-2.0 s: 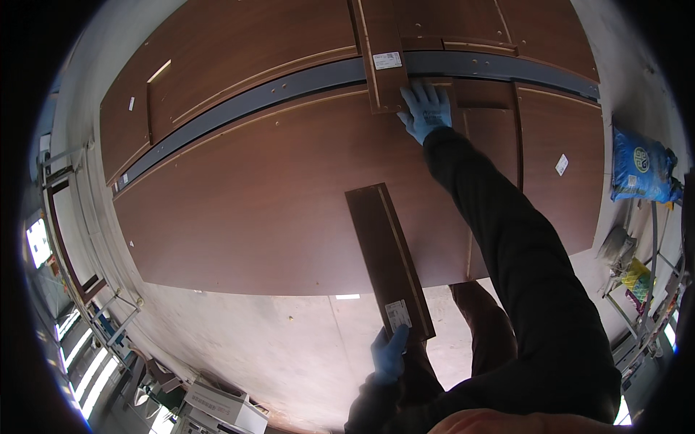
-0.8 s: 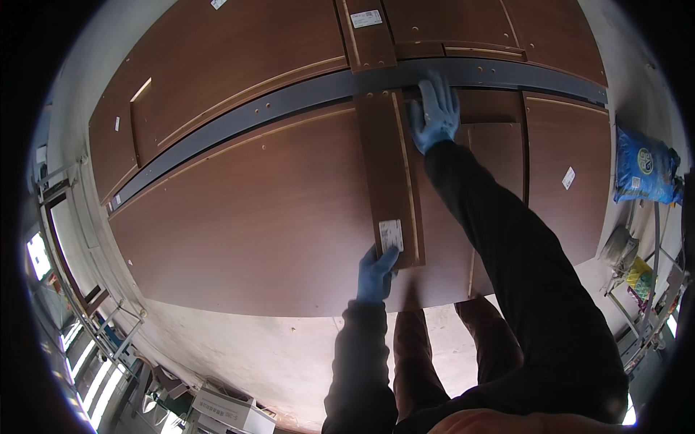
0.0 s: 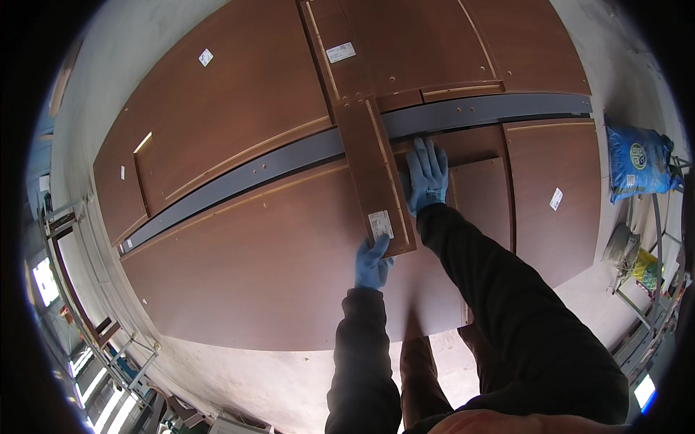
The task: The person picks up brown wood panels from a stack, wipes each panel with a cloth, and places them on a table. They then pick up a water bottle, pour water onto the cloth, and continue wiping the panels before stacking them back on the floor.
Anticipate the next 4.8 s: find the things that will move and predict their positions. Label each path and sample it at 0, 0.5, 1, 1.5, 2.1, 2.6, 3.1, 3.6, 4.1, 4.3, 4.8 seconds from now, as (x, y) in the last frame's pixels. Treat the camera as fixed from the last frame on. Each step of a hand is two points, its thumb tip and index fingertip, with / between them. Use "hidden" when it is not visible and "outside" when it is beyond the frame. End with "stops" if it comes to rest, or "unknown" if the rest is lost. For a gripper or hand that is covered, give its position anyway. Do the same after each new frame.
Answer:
narrow brown wood strip with label: (375, 174) (363, 143) (362, 143) (361, 145) (384, 255) (354, 145) (347, 112) (344, 106) (352, 148) (365, 241) (454, 377)
left hand: (383, 238)/(387, 226) (367, 197)/(375, 194) (365, 192)/(372, 197) (361, 195)/(369, 199) (383, 301)/(388, 308) (354, 191)/(362, 194) (348, 151)/(355, 158) (344, 143)/(351, 152) (348, 202)/(357, 203) (363, 298)/(372, 303) (437, 427)/(438, 420)
right hand: (405, 172)/(413, 151) (403, 170)/(411, 153) (402, 172)/(409, 155) (401, 171)/(408, 152) (407, 183)/(414, 161) (410, 194)/(419, 172) (408, 196)/(418, 174) unknown

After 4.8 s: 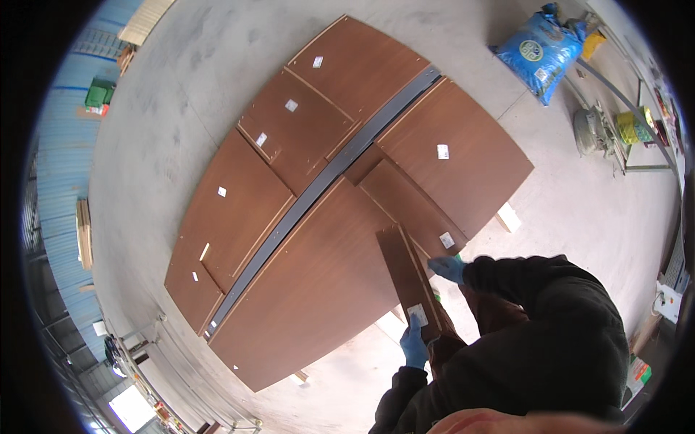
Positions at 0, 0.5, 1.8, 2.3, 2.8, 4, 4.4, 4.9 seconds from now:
narrow brown wood strip with label: (408, 282) (502, 294) (683, 199) hidden hidden hidden hidden hidden
left hand: (414, 318)/(425, 320) (483, 350)/(479, 341) (680, 209)/(671, 212) (680, 161)/(675, 170) (677, 150)/(674, 158) (653, 80)/(649, 86) unknown
right hand: (429, 266)/(428, 263) (496, 324)/(489, 316) (680, 215)/(674, 210) unknown

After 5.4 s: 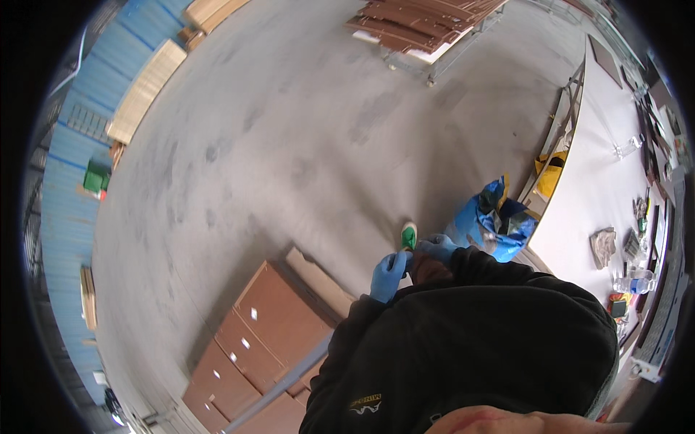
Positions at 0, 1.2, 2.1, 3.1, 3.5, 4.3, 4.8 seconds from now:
left hand: (402, 254)/(408, 256) (464, 53)/(463, 60) (525, 40)/(521, 44) (507, 29)/(507, 32) (484, 20)/(486, 25) outside/(466, 2) (462, 2)/(463, 7)
right hand: (420, 246)/(418, 250) (490, 125)/(488, 133) (557, 61)/(559, 67) (558, 33)/(558, 36) (531, 17)/(530, 20) outside outside/(483, 1)

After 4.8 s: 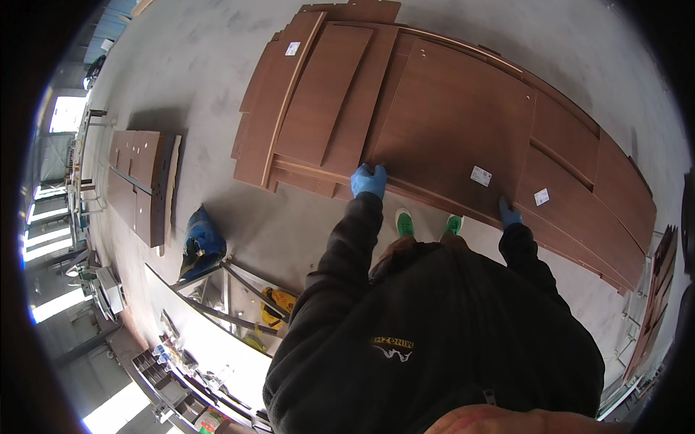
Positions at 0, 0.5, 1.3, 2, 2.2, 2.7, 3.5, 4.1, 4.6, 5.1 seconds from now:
wide square brown wood panel: (454, 123) (473, 122) (419, 118) (340, 101) (331, 98) (327, 88) stops
long brown wood panel: (583, 225) (583, 225) (583, 225) (583, 225) (583, 225) (583, 225) (581, 224) (580, 243) (576, 245) (580, 239)
left hand: (379, 166)/(375, 170) (396, 160)/(395, 171) (354, 154)/(356, 159) (262, 152)/(264, 161) (256, 148)/(255, 149) (235, 153)/(232, 152) (460, 223)/(453, 217) (479, 217)/(475, 220) (483, 214)/(473, 220) (477, 200)/(467, 215)
right hand: (500, 197)/(505, 206) (541, 185)/(537, 191) (509, 181)/(505, 188) (402, 139)/(402, 152) (381, 142)/(390, 153) (455, 159)/(459, 159) (551, 188)/(562, 177) (550, 222)/(563, 211) (600, 275)/(592, 275) (604, 266)/(601, 262)

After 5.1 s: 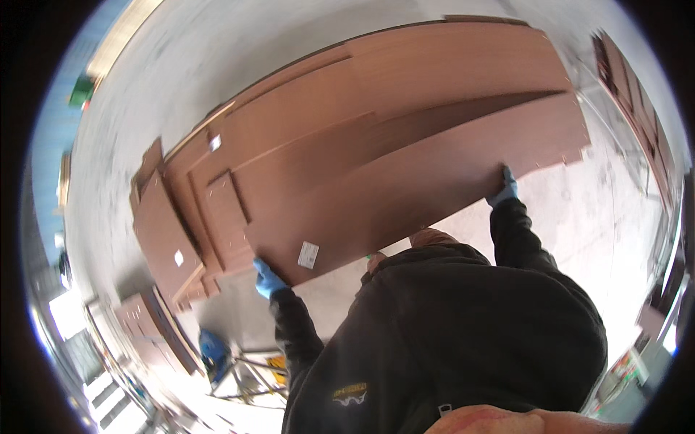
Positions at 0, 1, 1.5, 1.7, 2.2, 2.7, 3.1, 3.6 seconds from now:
long brown wood panel: (418, 182) (250, 288) (200, 350) (204, 368) (228, 388) (236, 390) (237, 389) (248, 357)
left hand: (256, 258)/(272, 264) (283, 390)/(297, 379) (295, 412)/(302, 397) (299, 415)/(304, 399) (314, 421)/(315, 405) (309, 416)/(309, 402) stops
right hand: (506, 167)/(498, 165) (241, 177)/(249, 165) (138, 280)/(146, 271) (142, 316)/(149, 309) (187, 368)/(195, 368) (208, 387)/(212, 383) (213, 390)/(218, 385) (211, 398)/(209, 393)

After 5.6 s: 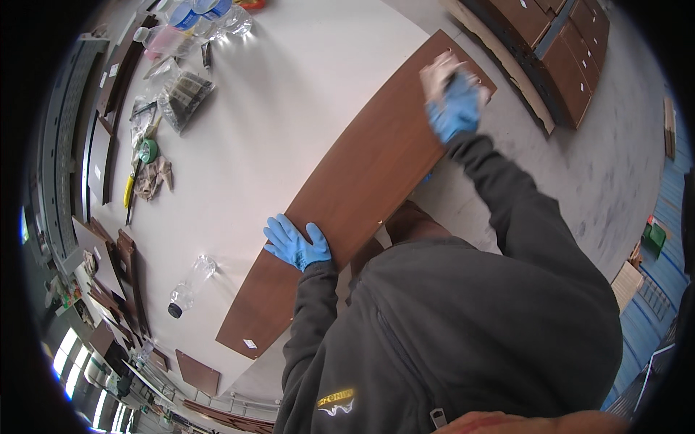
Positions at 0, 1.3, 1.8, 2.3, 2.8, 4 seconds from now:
beige wiping cloth: (447, 78) (302, 228) (330, 224) (429, 183) (452, 168) (380, 124)
clear water bottle with black cap: (192, 284) (186, 273) (327, 277) (391, 254) (403, 241) (237, 131)
left hand: (312, 223)/(279, 215) (197, 257)/(187, 258) (341, 280)/(332, 255) (396, 245)/(391, 246) (405, 231)/(402, 235) (267, 125)/(227, 119)
right hand: (428, 104)/(436, 82) (328, 188)/(310, 178) (367, 182)/(333, 170) (448, 147)/(402, 133) (460, 128)/(411, 117) (377, 123)/(374, 114)

